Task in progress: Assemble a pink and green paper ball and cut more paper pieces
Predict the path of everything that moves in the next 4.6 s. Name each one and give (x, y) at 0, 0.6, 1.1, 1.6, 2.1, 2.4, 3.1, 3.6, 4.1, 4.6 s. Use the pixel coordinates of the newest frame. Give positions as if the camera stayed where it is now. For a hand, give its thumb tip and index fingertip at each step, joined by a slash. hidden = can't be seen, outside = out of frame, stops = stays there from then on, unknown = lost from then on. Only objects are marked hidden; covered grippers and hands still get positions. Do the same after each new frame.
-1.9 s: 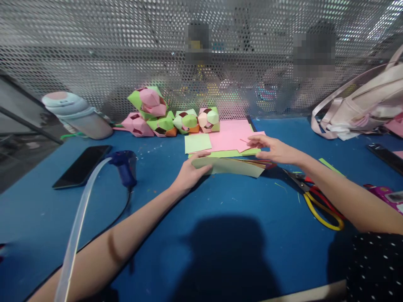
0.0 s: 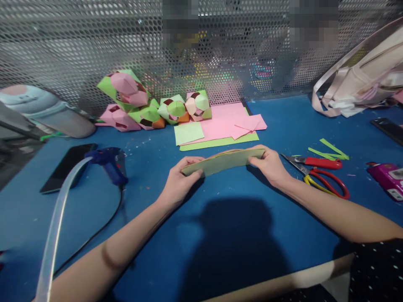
stack of colored paper strips: (223, 158) (219, 156) (219, 159) (202, 162) (196, 160) (196, 161) (184, 162) stops
light green paper strip: hidden hidden hidden (199, 163) (193, 161) (193, 162) (177, 164) stops
small pink paper squares: (250, 125) (250, 125) (250, 125) (250, 125) (250, 125) (243, 127) (251, 124) (251, 125) (260, 122) (227, 153)
left hand: (203, 170)/(201, 165) (199, 166)/(195, 166) (197, 167)/(193, 166) (187, 163)/(181, 150) (173, 164)/(170, 146) (174, 161)/(171, 150) (216, 153)/(215, 141) (215, 157)/(214, 144) (215, 155)/(213, 144) (218, 153)/(216, 148)
right hand: (250, 160)/(248, 153) (246, 160)/(247, 158) (246, 161)/(246, 158) (232, 160)/(227, 154) (239, 136)/(237, 132) (248, 130)/(247, 121) unknown

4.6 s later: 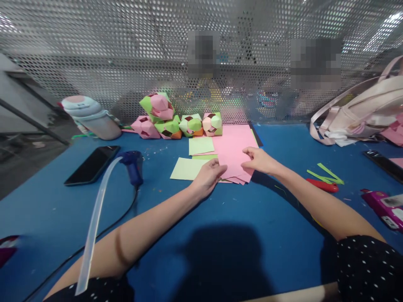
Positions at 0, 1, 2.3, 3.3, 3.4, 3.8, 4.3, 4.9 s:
small pink paper squares: (236, 166) (241, 183) (243, 183) (271, 151) (272, 149) (267, 151) stops
yellow-handled scissors: (309, 197) (309, 197) (309, 197) (309, 197) (309, 197) (309, 197) (310, 203) (300, 191)
red-handled cutter: (323, 185) (323, 185) (323, 185) (323, 185) (323, 185) (323, 185) (312, 186) (331, 187)
left hand: (228, 166)/(226, 161) (238, 186)/(236, 180) (240, 191)/(241, 187) (240, 188)/(240, 189) (240, 188)/(241, 189) (241, 190)/(242, 191) stops
right hand: (242, 165)/(240, 155) (252, 183)/(250, 172) (248, 189)/(246, 182) (279, 155)/(278, 146) (279, 154)/(277, 145) (274, 153)/(275, 147) (303, 195)/(301, 185) (295, 174)/(298, 172)

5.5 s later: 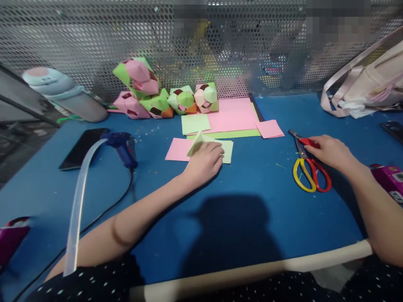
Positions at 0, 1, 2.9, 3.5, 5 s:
light green paper strip: (210, 145) (200, 150) (211, 152) (209, 153) (220, 164)
red-handled scissors: (315, 166) (318, 174) (317, 167) stops
left hand: (222, 156)/(225, 155) (223, 161)/(221, 158) (205, 144)/(209, 142) (198, 153)/(197, 147) (212, 161)/(206, 152)
right hand: (307, 145)/(307, 141) (297, 157)/(293, 143) unknown

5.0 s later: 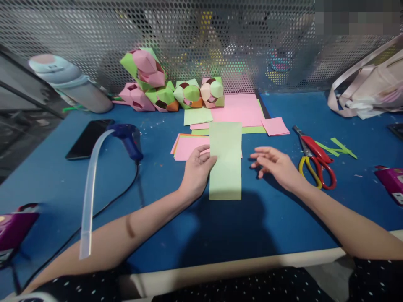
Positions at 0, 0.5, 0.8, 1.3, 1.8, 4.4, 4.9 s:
light green paper strip: (225, 160) (230, 160) (233, 172) (236, 185) stops
left hand: (218, 157)/(213, 148) (220, 156)/(217, 149) (217, 156)/(215, 147) (225, 179)/(228, 182) (214, 182)/(220, 182) unknown
right hand: (258, 158)/(256, 150) (254, 162)/(257, 171) (269, 149)/(269, 155) (269, 151)/(271, 165) (272, 149)/(272, 158) (263, 159)/(258, 159) (263, 159)/(258, 159)

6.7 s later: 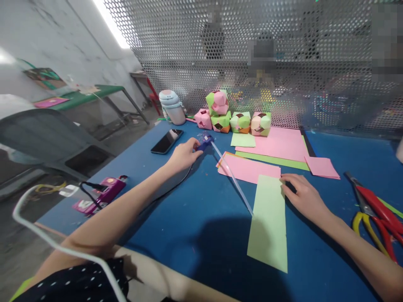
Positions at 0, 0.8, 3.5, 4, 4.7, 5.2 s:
light green paper strip: (269, 218) (269, 218) (261, 207) (262, 205) (263, 203) (277, 213)
left hand: (202, 152)/(200, 147) (195, 155)/(190, 154) (260, 166)/(258, 170) (259, 166)/(258, 171) (258, 164)/(257, 169) (265, 178)/(264, 172)

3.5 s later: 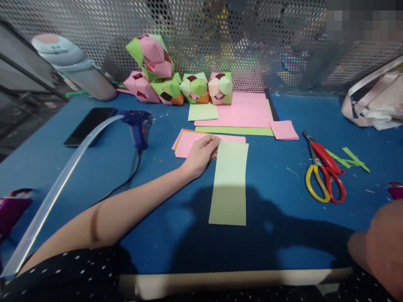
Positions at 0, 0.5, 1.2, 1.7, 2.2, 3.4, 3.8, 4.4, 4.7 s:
light green paper strip: (230, 181) (231, 179) (232, 177) (246, 182) (245, 184) hidden (250, 181) (248, 188) (247, 189)
left hand: (221, 139)/(220, 145) (220, 140)/(220, 145) (218, 138)/(218, 143) (228, 152)/(226, 145) (230, 156)/(227, 154) unknown

